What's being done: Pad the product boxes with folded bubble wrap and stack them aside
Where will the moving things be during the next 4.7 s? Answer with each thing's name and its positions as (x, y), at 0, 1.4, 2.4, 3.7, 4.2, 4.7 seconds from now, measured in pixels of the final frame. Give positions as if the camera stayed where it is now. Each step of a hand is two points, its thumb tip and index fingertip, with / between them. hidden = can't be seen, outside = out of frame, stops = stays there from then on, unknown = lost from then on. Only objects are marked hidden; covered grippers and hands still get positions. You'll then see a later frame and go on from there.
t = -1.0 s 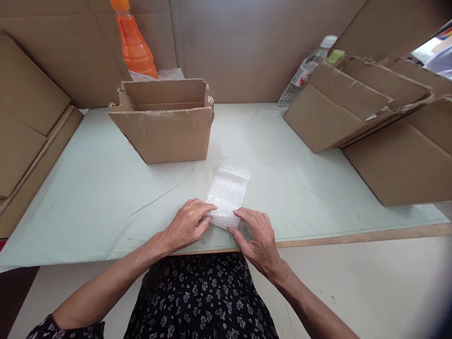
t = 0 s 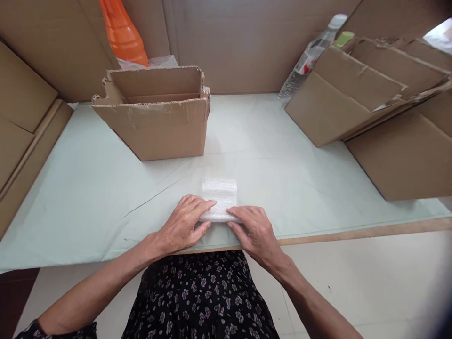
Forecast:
cardboard box with red snack packets: (158, 118) (158, 118) (164, 180) (244, 167) (203, 171) (448, 188)
bubble wrap sheet: (219, 201) (220, 205) (212, 119) (235, 154) (235, 154) hidden
left hand: (209, 220)/(219, 204) (194, 186)/(190, 158) (115, 205)/(128, 200) (186, 183)/(180, 165) (177, 193)/(172, 180) (215, 198)/(214, 188)
right hand: (231, 220)/(226, 212) (223, 210)/(218, 207) (228, 131)/(226, 131) (245, 198)/(252, 180) (241, 214)/(265, 161) (408, 222)/outside

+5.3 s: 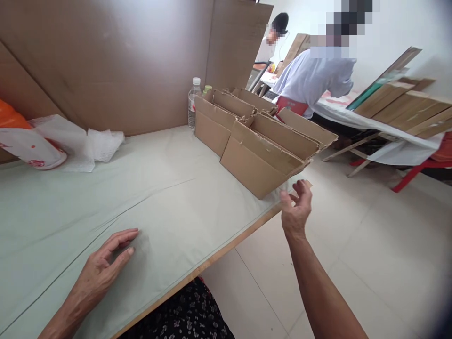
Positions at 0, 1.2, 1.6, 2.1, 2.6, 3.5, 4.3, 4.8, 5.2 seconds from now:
cardboard box with red snack packets: (265, 157) (265, 157) (265, 157) (265, 157) (266, 155) hidden (232, 164) stops
left hand: (134, 245)/(138, 235) (128, 242)/(130, 237) (124, 248)/(128, 240) (105, 265)/(115, 254) (102, 267)/(113, 257) outside unknown
right hand: (280, 189)/(299, 178) (338, 148)/(316, 158) (239, 190)/(240, 174) (215, 176)/(215, 170) (219, 144)/(217, 136) (158, 194)/(158, 190) (157, 192)/(157, 187) (138, 222)/(134, 206) (89, 239)/(81, 217)

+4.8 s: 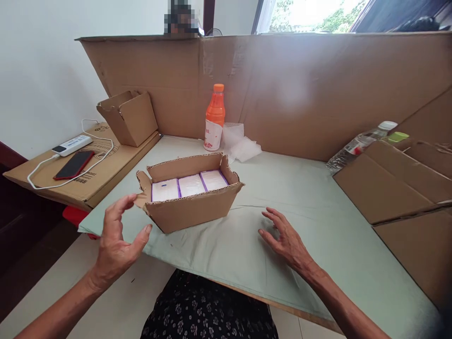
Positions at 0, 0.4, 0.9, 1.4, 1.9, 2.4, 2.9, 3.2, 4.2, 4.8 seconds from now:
cardboard box with purple-white tissue packs: (191, 196) (196, 189) (225, 164) (222, 166) (224, 161) stops
bubble wrap sheet: hidden hidden hidden (317, 148) (321, 193) (236, 225) (230, 236) (233, 233) (222, 146) (286, 158)
left hand: (149, 223)/(130, 194) (180, 209)/(170, 197) (198, 191)/(195, 175) (199, 189)/(194, 173) (239, 215)/(230, 177) (211, 214)/(213, 208) (214, 220)/(217, 223) (207, 215)/(208, 213) (191, 144)/(199, 148) unknown
right hand: (263, 229)/(261, 214) (231, 215)/(230, 197) (250, 141)/(249, 139) (301, 142)/(311, 135) (339, 201)/(330, 175) (281, 243)/(277, 224) (242, 241)/(234, 226) (282, 234)/(278, 228) (258, 142)/(252, 138) unknown

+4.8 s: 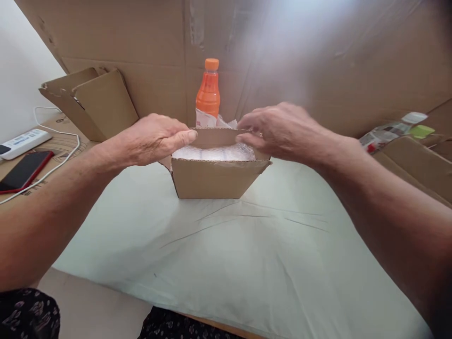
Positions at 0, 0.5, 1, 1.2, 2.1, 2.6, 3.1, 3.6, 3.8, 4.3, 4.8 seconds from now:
cardboard box with purple-white tissue packs: (215, 171) (215, 171) (273, 193) (348, 227) (398, 192) (385, 186) stops
bubble wrap sheet: (290, 158) (437, 191) (437, 191) (437, 191) (437, 191) (437, 191) hidden hidden hidden hidden hidden
cardboard box with white product carton: (93, 104) (93, 104) (93, 104) (93, 104) (93, 104) (93, 104) (93, 104) (93, 104) (102, 102) (146, 178) (161, 199)

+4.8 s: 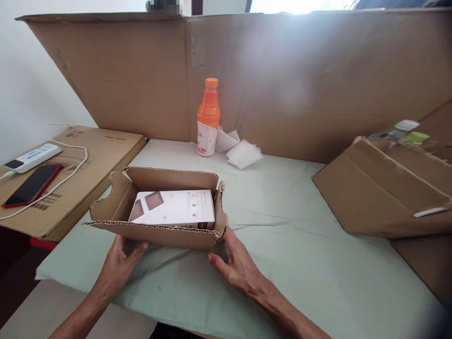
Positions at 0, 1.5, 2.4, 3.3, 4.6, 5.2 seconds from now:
cardboard box with white product carton: (166, 209) (220, 186) (237, 192) stops
long bubble wrap sheet: hidden (281, 229) (296, 246) (293, 293) (283, 252) (279, 260)
left hand: (148, 236)/(139, 221) (190, 220)/(182, 205) (269, 272)/(272, 261) (271, 325)/(268, 296) (269, 311)/(285, 294) (272, 313)/(282, 295)
right hand: (211, 251)/(210, 218) (271, 271)/(270, 276) (358, 242)/(344, 236) (335, 257)/(340, 246) (296, 304)/(281, 294) (298, 314)/(287, 302)

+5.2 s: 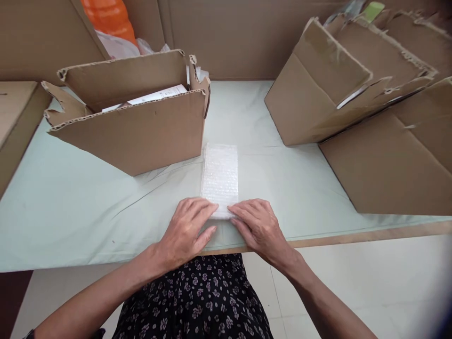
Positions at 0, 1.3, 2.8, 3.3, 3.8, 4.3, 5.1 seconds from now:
cardboard box with white product carton: (134, 115) (134, 115) (122, 113) (121, 115) (117, 122) (112, 124) (204, 123)
long bubble wrap sheet: (220, 182) (211, 203) (88, 14) (85, 104) (77, 115) (92, 125) (147, 109)
left hand: (212, 222)/(219, 207) (197, 208)/(206, 198) (73, 136)/(60, 111) (71, 139)/(71, 131) (73, 143)/(72, 135) (79, 149)/(24, 117) (156, 158)/(148, 133)
right hand: (233, 216)/(226, 210) (223, 230)/(220, 215) (136, 36)/(151, 24) (107, 100)/(106, 88) (89, 121)/(98, 116) (86, 108)/(92, 107) (224, 159)/(232, 150)

